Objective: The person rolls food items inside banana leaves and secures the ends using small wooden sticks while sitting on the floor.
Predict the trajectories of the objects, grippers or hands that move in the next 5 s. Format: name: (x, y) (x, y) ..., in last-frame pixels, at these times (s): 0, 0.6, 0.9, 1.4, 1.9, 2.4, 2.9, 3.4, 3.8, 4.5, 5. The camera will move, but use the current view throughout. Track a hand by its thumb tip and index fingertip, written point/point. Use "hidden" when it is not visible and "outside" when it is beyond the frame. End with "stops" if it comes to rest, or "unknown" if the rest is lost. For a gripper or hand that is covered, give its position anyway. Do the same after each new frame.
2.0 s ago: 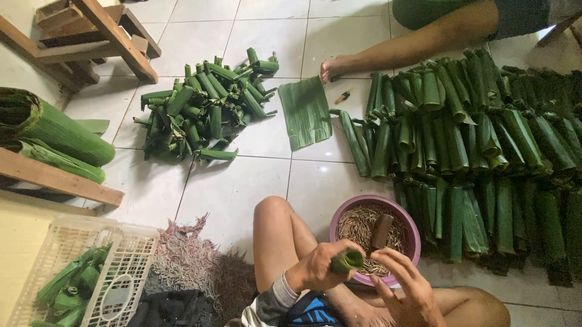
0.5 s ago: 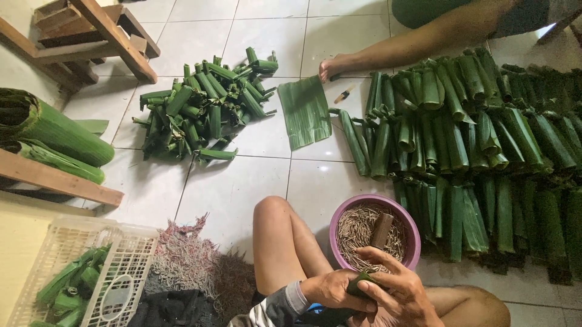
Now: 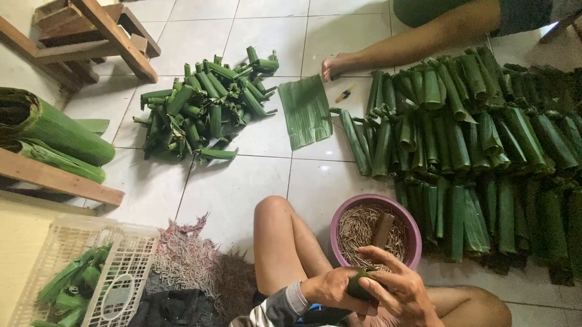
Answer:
rolled banana leaf packet: (353, 293) (362, 279) (363, 279) (363, 281) (364, 282) (365, 282) (364, 282) (364, 282) (366, 282) (337, 250) (341, 255)
left hand: (372, 310)/(373, 295) (372, 287)/(377, 259) (375, 290)/(373, 271) (373, 291)/(371, 274) (375, 296)/(371, 277) (377, 297)/(376, 284) (373, 298)/(375, 283) (375, 298)/(375, 284) (377, 299)/(377, 281) (361, 255)/(351, 224) (344, 231)/(348, 229)
right hand: (366, 281)/(364, 286) (371, 273)/(381, 287) (372, 273)/(389, 288) (373, 273)/(392, 288) (373, 272)/(392, 287) (374, 271)/(388, 286) (373, 270)/(383, 283) (374, 270)/(388, 285) (374, 271)/(387, 285) (378, 272)/(385, 240) (342, 286)/(344, 264)

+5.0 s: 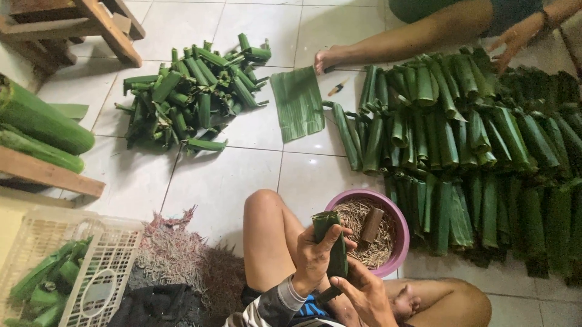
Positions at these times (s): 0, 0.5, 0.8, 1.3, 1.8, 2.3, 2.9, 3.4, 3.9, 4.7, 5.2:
rolled banana leaf packet: (334, 250) (340, 251) (350, 257) (351, 264) (352, 281) (348, 301) (361, 303) (362, 308) (361, 312) (357, 320) (358, 317)
left hand: (339, 226)/(341, 224) (353, 221)/(348, 206) (371, 232)/(366, 216) (360, 274)/(372, 258) (358, 292)/(359, 283) (367, 265)/(378, 280) (365, 278)/(359, 274) (367, 287)/(369, 278) (362, 291)/(371, 281) (355, 294)/(366, 294) (359, 288)/(367, 272)
right hand: (333, 280)/(336, 258) (321, 292)/(337, 262) (332, 294)/(353, 249) (378, 284)/(384, 264) (357, 274)/(352, 283) (390, 259)/(380, 249) (379, 279)/(380, 281) (367, 295)/(381, 281) (365, 296)/(381, 286) (371, 295)/(370, 294) (372, 293)/(367, 283)

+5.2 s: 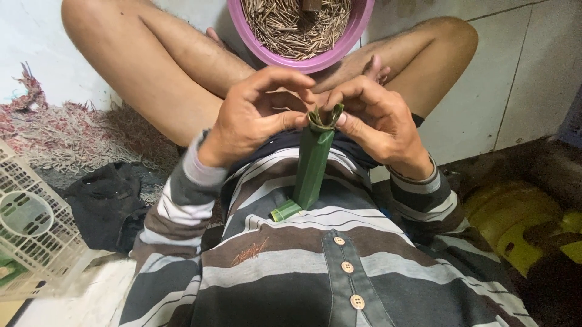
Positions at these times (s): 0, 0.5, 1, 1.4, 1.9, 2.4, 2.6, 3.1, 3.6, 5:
rolled banana leaf packet: (314, 162) (309, 167) (310, 170) (309, 170) (290, 155) (289, 153) (303, 156) (306, 147) (309, 141) (284, 74)
small wooden stick: hidden hidden hidden hidden hidden (301, 10) (316, 55) (307, 107) (303, 101) hidden
left hand: (309, 123)/(315, 94) (315, 143)/(313, 121) (308, 133)/(315, 126) (309, 133)/(313, 120) (285, 111)/(270, 93) (286, 108)/(276, 95) (289, 117)/(292, 101) (288, 116)/(289, 94) (279, 108)/(290, 98) (241, 46)/(239, 25)
right hand: (329, 120)/(321, 107) (323, 135)/(320, 111) (321, 136)/(319, 117) (322, 92)/(317, 68) outside (308, 11)/outside (320, 71)/(315, 53) (317, 113)/(315, 110) (318, 114)/(313, 107) (354, 139)/(343, 54)

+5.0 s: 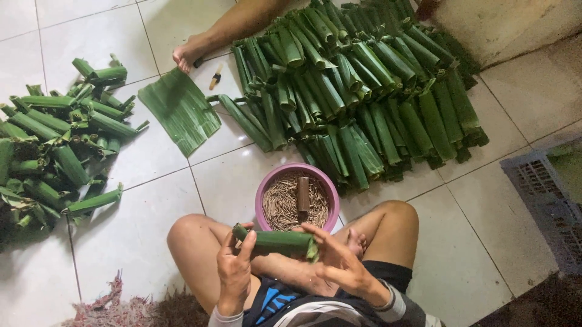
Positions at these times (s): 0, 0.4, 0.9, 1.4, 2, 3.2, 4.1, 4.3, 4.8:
rolled banana leaf packet: (276, 243) (306, 239) (311, 255) (282, 224) (261, 232) (306, 288) (300, 296) (302, 289) (299, 283)
small wooden stick: hidden hidden hidden hidden hidden (307, 251) hidden hidden (295, 261)
left hand: (253, 233)/(253, 224) (248, 252)/(234, 214) (307, 281)/(317, 262) (283, 267)/(291, 225) (248, 272)/(283, 225) (303, 260)/(300, 254) (284, 266)/(282, 257) (281, 263)/(288, 254) (287, 266)/(291, 258)
right hand: (316, 269)/(302, 226) (335, 228)/(333, 212) (317, 249)/(311, 229) (335, 216)/(330, 194) (320, 216)/(315, 198) (314, 252)/(310, 246) (305, 267)/(303, 263) (304, 265)/(299, 254) (299, 263)/(298, 256)

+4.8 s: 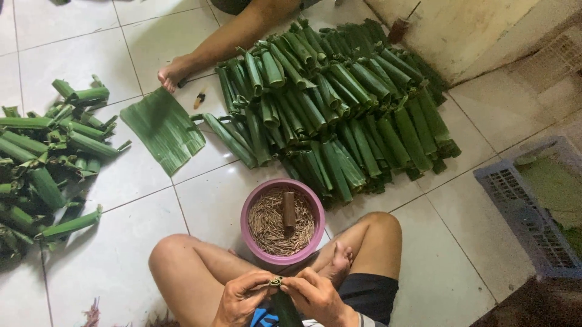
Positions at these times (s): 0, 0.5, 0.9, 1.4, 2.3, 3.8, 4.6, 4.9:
rolled banana leaf packet: (286, 307) (288, 313) (292, 318) (280, 281) hidden hidden hidden hidden
rolled banana leaf packet: (337, 173) (337, 173) (337, 173) (337, 173) (337, 173) (336, 157) (273, 248) (245, 244)
left hand: (273, 290)/(276, 281) (270, 287)/(275, 284) (275, 285)/(278, 279) (281, 294)/(285, 264) outside (201, 290)/(164, 289) (290, 243)/(283, 229) (258, 241)/(264, 223)
right hand: (285, 286)/(284, 279) (291, 279)/(292, 275) (292, 278)/(291, 275) (296, 247)/(296, 246) (287, 250)/(287, 254) (340, 169)/(344, 159) (292, 255)/(287, 219) (276, 275)/(274, 251)

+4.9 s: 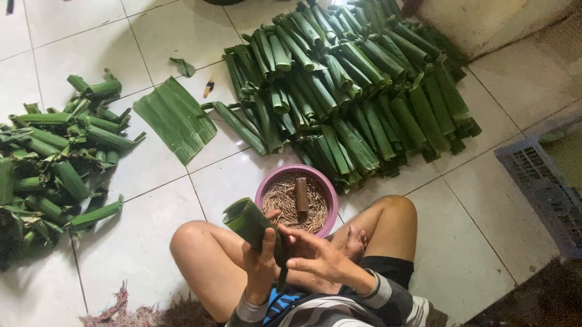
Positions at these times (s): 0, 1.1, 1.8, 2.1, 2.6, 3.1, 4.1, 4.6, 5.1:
rolled banana leaf packet: (259, 234) (268, 237) (291, 253) (287, 248) (271, 238) (271, 235) (274, 240) stops
left hand: (272, 231)/(277, 214) (278, 220)/(272, 214) (294, 262)/(290, 252) (299, 257)/(299, 243) (275, 216)/(276, 214) (273, 215)/(271, 209) (263, 227)/(270, 210) (279, 217)/(274, 205) (281, 218)/(276, 207)
right hand: (289, 263)/(287, 241) (286, 282)/(289, 231) (299, 244)/(306, 258) (302, 239)/(298, 239) (284, 285)/(282, 256) (293, 276)/(293, 226) (289, 281)/(284, 252) (288, 283)/(284, 249) (293, 278)/(286, 249)

